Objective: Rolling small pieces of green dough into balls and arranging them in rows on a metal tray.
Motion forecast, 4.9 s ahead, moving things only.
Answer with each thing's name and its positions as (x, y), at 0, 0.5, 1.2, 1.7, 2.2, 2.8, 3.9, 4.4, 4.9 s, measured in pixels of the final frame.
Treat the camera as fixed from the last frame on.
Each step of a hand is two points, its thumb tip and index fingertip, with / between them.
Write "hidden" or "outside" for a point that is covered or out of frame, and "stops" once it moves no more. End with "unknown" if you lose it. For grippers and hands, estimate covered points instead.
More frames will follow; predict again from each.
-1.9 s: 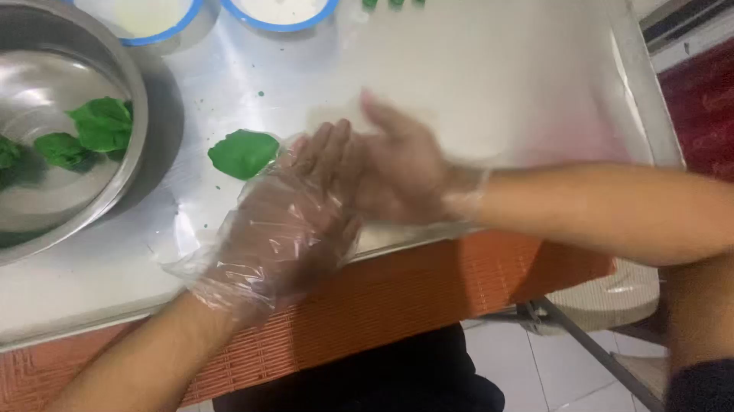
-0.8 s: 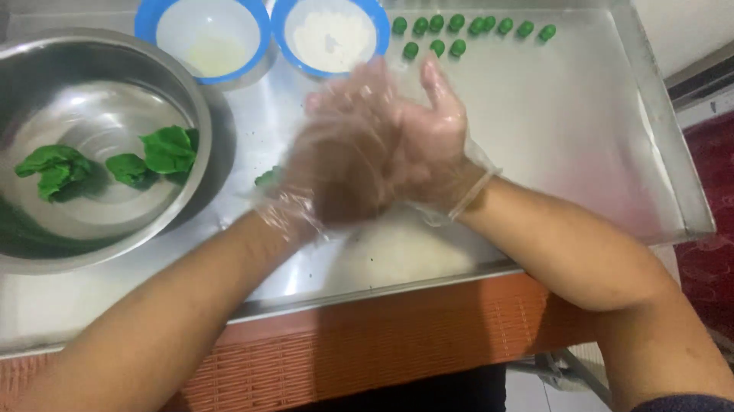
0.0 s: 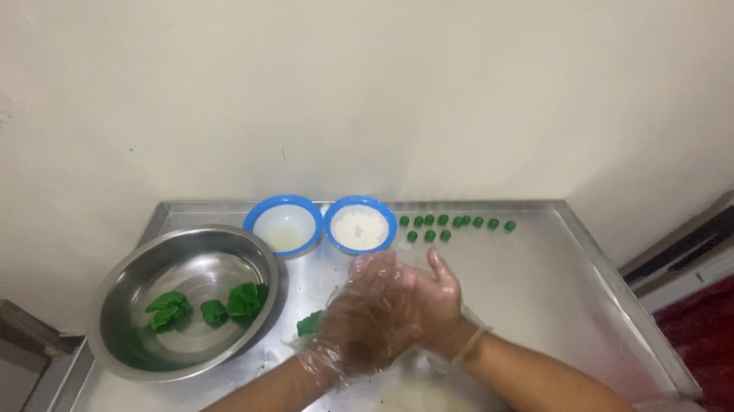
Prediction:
left hand: (423, 331)/(405, 266) (414, 309)/(395, 236) (405, 247)/(384, 209) (373, 248)/(369, 207) (383, 253)/(383, 205) (387, 262)/(387, 221) (391, 283)/(381, 242) (382, 257)/(378, 203) (332, 292)/(320, 240)
right hand: (433, 244)/(360, 261) (414, 237)/(356, 241) (397, 211)/(325, 227) (422, 204)/(344, 209) (396, 221)/(328, 240) (418, 206)/(347, 211) (406, 214)/(352, 208) (417, 205)/(338, 215) (416, 200)/(341, 203)

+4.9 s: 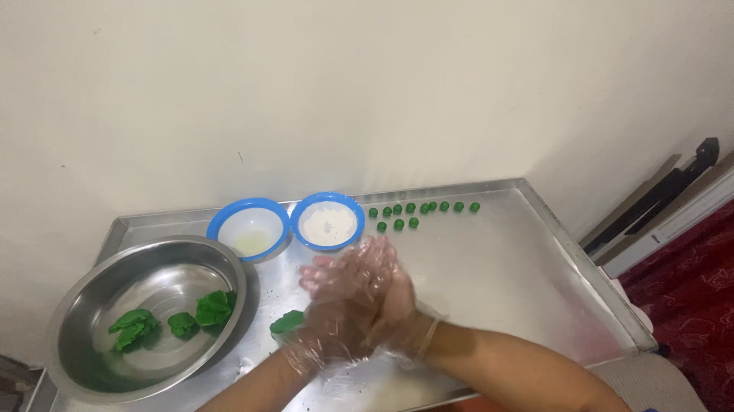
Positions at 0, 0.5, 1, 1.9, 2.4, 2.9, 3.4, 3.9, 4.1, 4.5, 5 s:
left hand: (320, 328)/(305, 276) (361, 282)/(353, 235) (376, 294)/(366, 236) (390, 302)/(372, 256) (354, 272)/(344, 231) (379, 289)/(377, 240) (373, 284)/(367, 244) (363, 273)/(360, 227) (357, 272)/(354, 226) (379, 284)/(385, 239) (333, 264)/(338, 234)
right hand: (395, 233)/(324, 239) (401, 235)/(327, 244) (386, 240)/(318, 254) (394, 239)/(323, 253) (403, 239)/(331, 244) (380, 247)/(320, 258) (407, 239)/(336, 241) (393, 247)/(329, 269) (402, 244)/(355, 273) (399, 240)/(323, 247) (335, 287)/(319, 281)

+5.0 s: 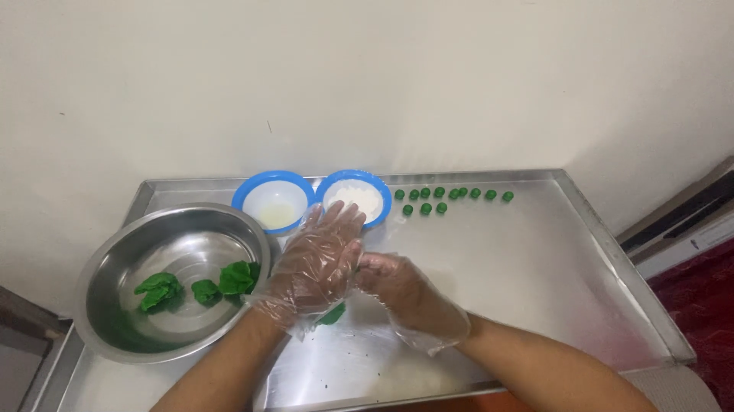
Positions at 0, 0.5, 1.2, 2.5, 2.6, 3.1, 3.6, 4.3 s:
left hand: (360, 246)/(366, 214) (376, 247)/(395, 262) (382, 239)/(393, 251) (379, 244)/(378, 248) (378, 244)/(376, 249) (377, 246)/(377, 251) (381, 248)/(377, 249) (372, 246)/(373, 247)
right hand: (361, 270)/(344, 262) (367, 267)/(371, 251) (368, 261)/(373, 245) stops

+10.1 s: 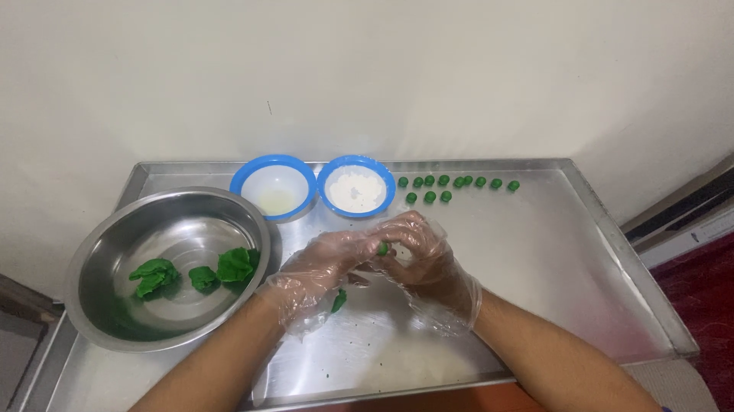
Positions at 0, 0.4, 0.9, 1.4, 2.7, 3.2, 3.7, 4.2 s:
left hand: (386, 245)/(386, 244) (387, 238)/(385, 252) (385, 240)/(383, 235) (375, 231)/(375, 232) (377, 240)/(374, 234) (383, 247)/(383, 233) (390, 235)/(388, 248) (382, 237)/(388, 253)

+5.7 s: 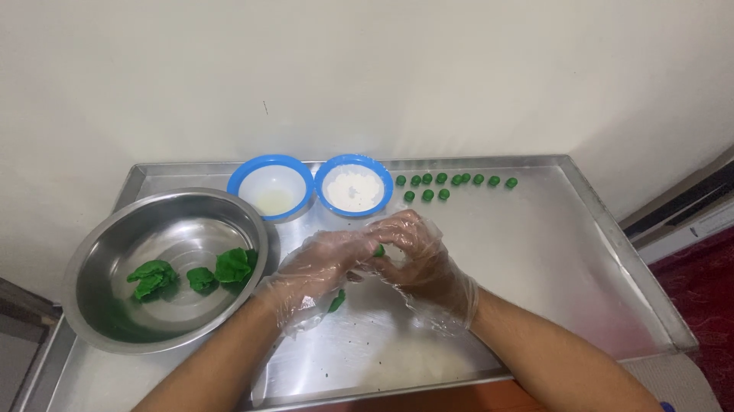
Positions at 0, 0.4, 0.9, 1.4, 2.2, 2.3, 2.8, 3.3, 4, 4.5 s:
small green dough ball: (378, 251) (376, 247) (372, 250) (374, 251) (458, 176) (467, 186) (462, 189) (456, 193) stops
flattened lump of green dough: (336, 300) (336, 300) (336, 300) (336, 300) (336, 300) (336, 300) (336, 300) (336, 300) (331, 292) (364, 265)
left hand: (369, 237)/(372, 241) (368, 237)/(370, 236) (376, 237)/(372, 234) (372, 244)/(371, 232) (367, 254)/(358, 249) (367, 278)/(355, 267) (359, 285)/(349, 274) (344, 278)/(339, 272) (318, 311)/(329, 287) (364, 285)/(359, 256)
right hand: (361, 257)/(370, 241) (362, 252)/(366, 242) (354, 262)/(365, 239) (360, 259)/(361, 235) (452, 184)/(451, 170) (467, 197)/(463, 185) (462, 201)/(459, 193) (457, 197)/(454, 189) (448, 190)/(450, 186) (349, 289)/(373, 290)

